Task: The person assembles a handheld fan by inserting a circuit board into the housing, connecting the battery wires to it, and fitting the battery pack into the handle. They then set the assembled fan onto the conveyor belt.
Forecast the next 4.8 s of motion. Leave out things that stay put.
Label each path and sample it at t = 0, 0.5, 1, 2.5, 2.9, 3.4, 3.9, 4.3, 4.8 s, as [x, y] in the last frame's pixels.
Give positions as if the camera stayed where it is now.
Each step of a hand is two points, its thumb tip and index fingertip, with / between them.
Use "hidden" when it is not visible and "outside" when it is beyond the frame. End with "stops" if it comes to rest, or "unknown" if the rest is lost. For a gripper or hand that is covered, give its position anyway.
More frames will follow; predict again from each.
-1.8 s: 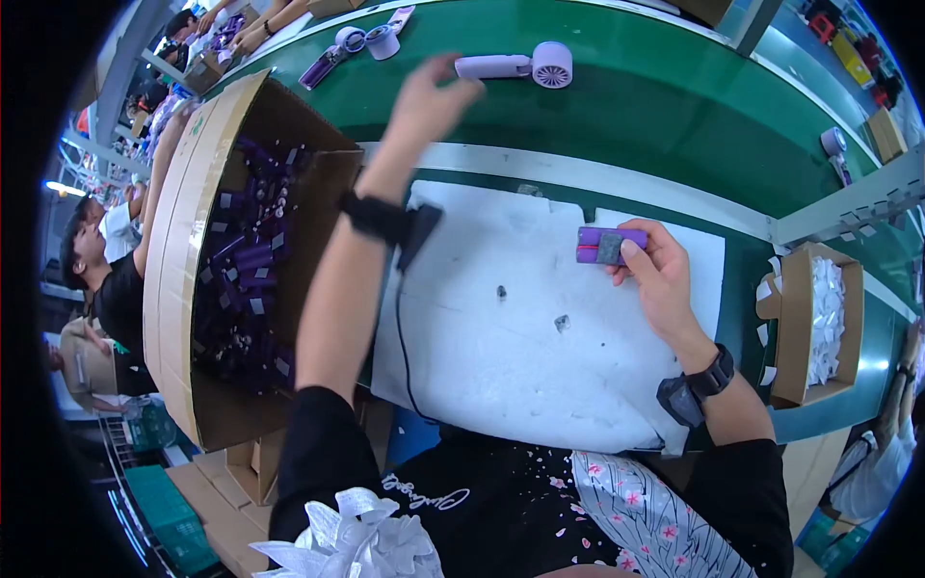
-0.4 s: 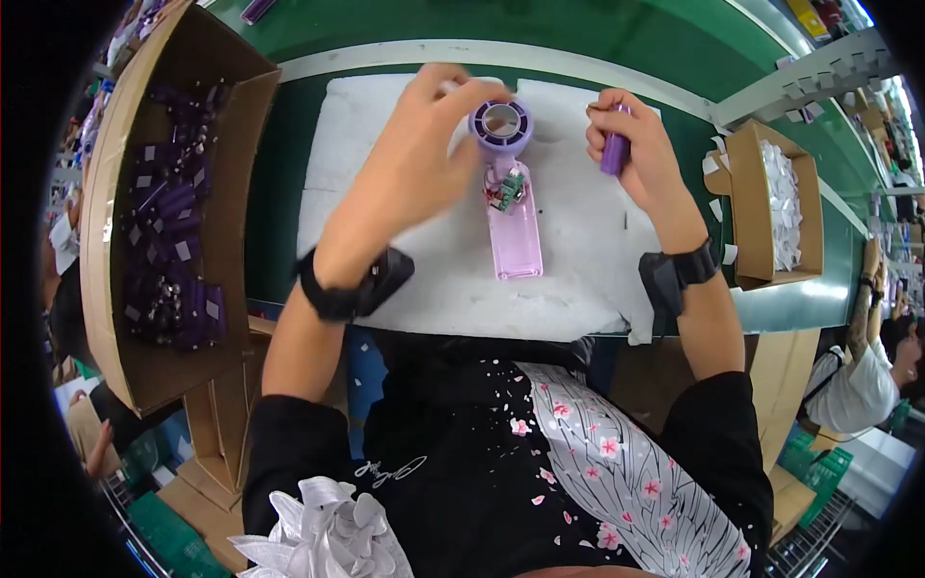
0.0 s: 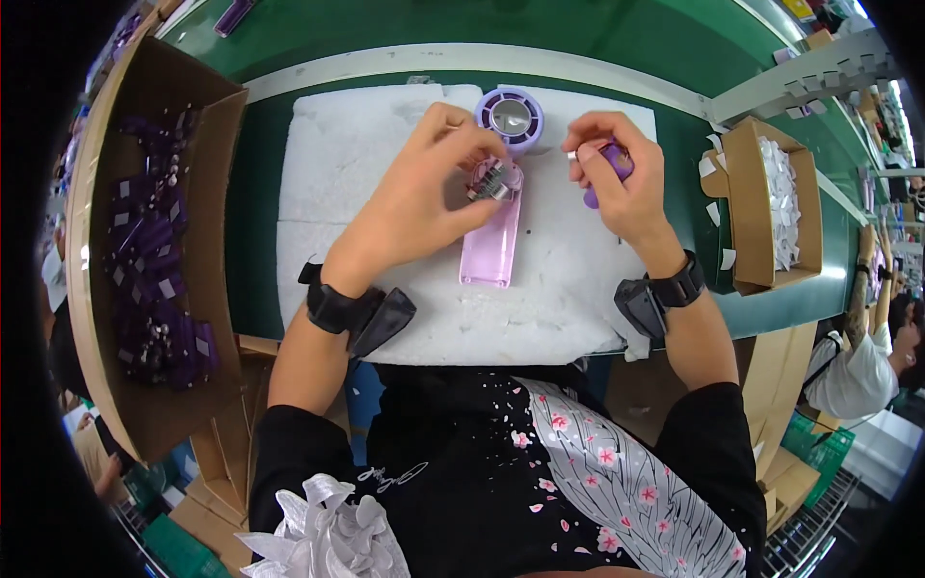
lilac handheld fan with open handle: [500, 181] [515, 195] [518, 192] [521, 198] [523, 193] [521, 194] [521, 192] [527, 193] [548, 209]
purple battery pack: [607, 173] [569, 211] [565, 211] [580, 203] [590, 203] [586, 208] [589, 205] [589, 206] [599, 229]
small green circuit board: [493, 181] [505, 187] [511, 181] [518, 191] [519, 196] [517, 192] [515, 194] [520, 194] [547, 213]
left hand: [494, 200]/[502, 156] [499, 199]/[495, 163] [498, 198]/[488, 178] [487, 223]/[497, 187] [511, 221]/[518, 176] [496, 204]/[515, 170] [493, 202]/[514, 174] [496, 200]/[514, 175] [516, 207]/[537, 189]
right hand: [578, 152]/[574, 125] [526, 203]/[517, 173] [524, 195]/[526, 174] [532, 196]/[525, 171] [540, 204]/[528, 182] [539, 199]/[535, 175] [540, 202]/[530, 179] [542, 202]/[531, 177] [560, 216]/[561, 196]

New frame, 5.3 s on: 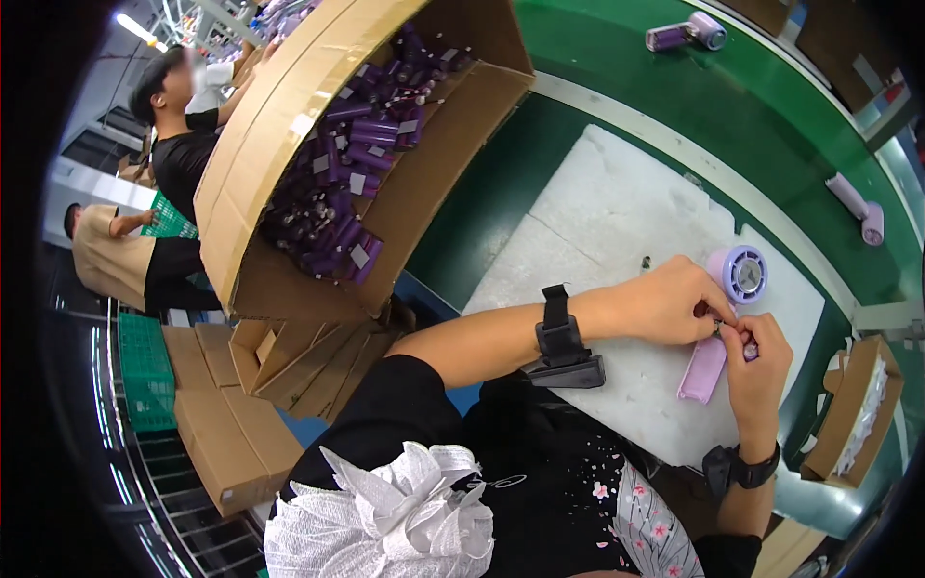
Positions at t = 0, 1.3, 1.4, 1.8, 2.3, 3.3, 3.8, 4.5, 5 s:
lilac handheld fan with open handle: [721, 325] [697, 292] [697, 291] [691, 298] [692, 293] [720, 304] [761, 302] [744, 306] [728, 304]
purple battery pack: [750, 348] [730, 337] [727, 336] [717, 345] [711, 341] [737, 347] [782, 338] [766, 341] [753, 343]
small green circuit board: [721, 327] [700, 294] [700, 293] [696, 300] [692, 294] [721, 307] [765, 307] [748, 307] [732, 308]
left hand: [705, 323]/[731, 320] [692, 301]/[700, 287] [692, 299]/[699, 287] [685, 299]/[695, 292] [673, 305]/[702, 285] [703, 313]/[726, 299] [748, 315]/[768, 299] [731, 315]/[753, 299] [713, 316]/[735, 298]
right hand: [725, 334]/[739, 332] [705, 311]/[716, 304] [706, 311]/[717, 303] [700, 321]/[703, 317] [691, 323]/[694, 316] [713, 334]/[716, 328] [756, 328]/[761, 327] [743, 329]/[749, 328] [729, 330]/[735, 325]

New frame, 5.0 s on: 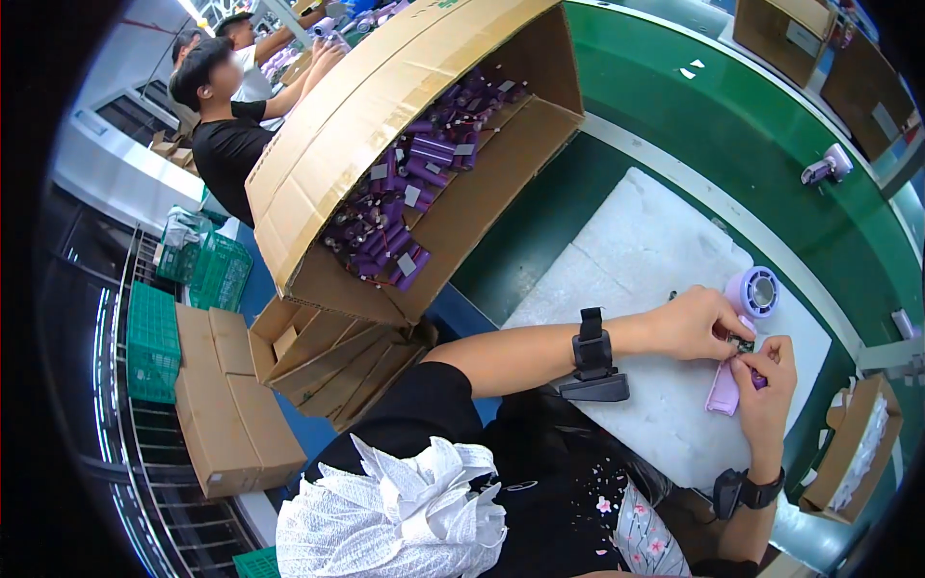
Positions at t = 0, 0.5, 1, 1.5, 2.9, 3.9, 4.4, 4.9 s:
lilac handheld fan with open handle: [739, 341] [736, 347] [716, 333] [727, 344] [721, 331] [711, 314] stops
purple battery pack: [759, 379] [744, 386] [722, 375] [745, 377] [735, 375] [758, 351] [749, 368] [696, 369]
small green circuit board: [741, 345] [740, 352] [713, 335] [727, 347] [719, 333] [709, 317] [706, 321] [716, 320]
left hand: [724, 352]/[745, 336] [721, 351]/[740, 339] [691, 338]/[719, 325] [712, 354]/[738, 341] [702, 340]/[729, 328] [693, 327]/[712, 306] [695, 328]/[715, 311] [698, 318]/[719, 310]
right hand: [737, 366]/[744, 362] [725, 368]/[731, 362] [709, 356]/[715, 350] [729, 361]/[744, 344] [714, 381]/[731, 356] [806, 357]/[734, 307] [784, 409]/[726, 327] [665, 407]/[710, 338]

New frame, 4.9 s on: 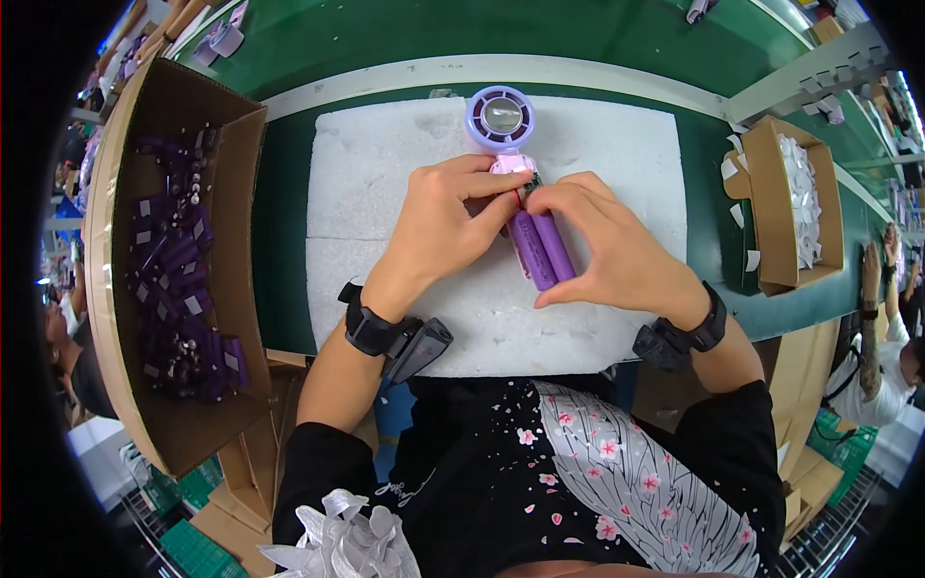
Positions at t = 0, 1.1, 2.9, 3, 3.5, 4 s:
lilac handheld fan with open handle: [520, 191] [520, 186] [516, 176] [517, 175] [541, 182] [581, 180]
purple battery pack: [542, 249] [540, 239] [531, 225] [533, 224] [555, 230] [593, 226]
small green circuit board: [529, 184] [528, 185] [516, 181] [514, 181] [540, 188] [562, 195]
right hand: [542, 305]/[531, 210] [547, 282]/[531, 218] [545, 264]/[542, 211] [544, 263]/[540, 205] [538, 207]/[544, 191] [575, 226]/[578, 209]

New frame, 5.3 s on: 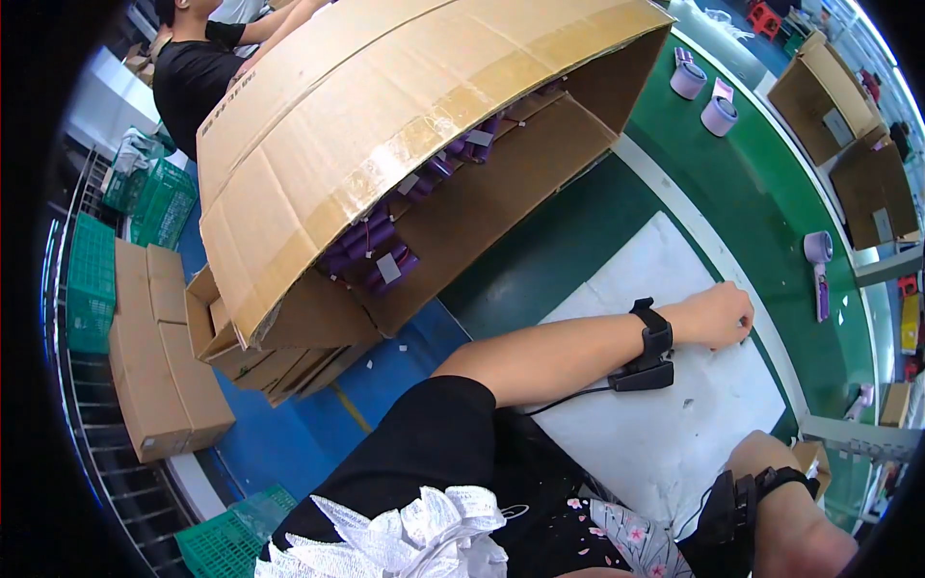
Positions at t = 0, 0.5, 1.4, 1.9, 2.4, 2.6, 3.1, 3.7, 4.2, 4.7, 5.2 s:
lilac handheld fan with open handle: [720, 108] [720, 108] [737, 135] [812, 221] [703, 372] [693, 369] [690, 365] [682, 371] [683, 367] [697, 391] [691, 363]
purple battery pack: hidden hidden hidden hidden hidden hidden hidden hidden [534, 156] [708, 382] [718, 371]
purple battery pack: hidden hidden hidden hidden hidden hidden hidden hidden [531, 167] [571, 186] [571, 186]
small green circuit board: hidden hidden hidden hidden [702, 371] [693, 367] [689, 364] [680, 371] [682, 366] stops
left hand: [740, 332]/[739, 335] [737, 334]/[737, 334] [735, 332]/[732, 332] [736, 320]/[734, 317] [712, 273]/[713, 274] [638, 153]/[630, 130] [447, 84]/[444, 83] [536, 76]/[533, 66] [539, 81]/[540, 85] [748, 330]/[747, 322] [673, 372]/[691, 346]

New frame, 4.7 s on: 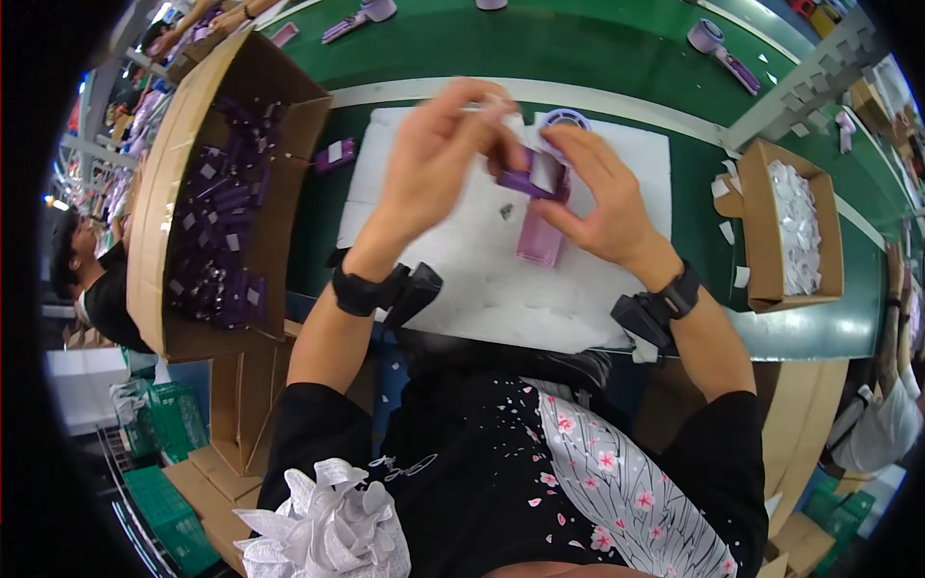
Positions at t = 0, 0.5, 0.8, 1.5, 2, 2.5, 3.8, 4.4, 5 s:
lilac handheld fan with open handle: [551, 192] [559, 180] [563, 177] [576, 182] [574, 183] [575, 185] [573, 188] [576, 189] [581, 190]
purple battery pack: [533, 173] [589, 164] [602, 178] [602, 191] [610, 186] [612, 185] [606, 197] [607, 195] [614, 196]
small green circuit board: [556, 187] [555, 184] [564, 165] [568, 178] [574, 172] [572, 174] [567, 185] stops
left hand: [483, 98]/[495, 95] [551, 200]/[547, 167] [544, 188]/[542, 171] [560, 198]/[550, 181] [554, 198]/[542, 187] [554, 192]/[548, 184] [552, 202]/[570, 167] [552, 202]/[572, 170] [557, 204]/[576, 172]
right hand: [544, 196]/[553, 133] [563, 169]/[581, 145] [573, 177]/[586, 157] [574, 188]/[578, 168] [582, 182]/[589, 164] [582, 181]/[589, 164] [579, 192]/[584, 175] [584, 191]/[585, 173] [591, 193]/[595, 178]

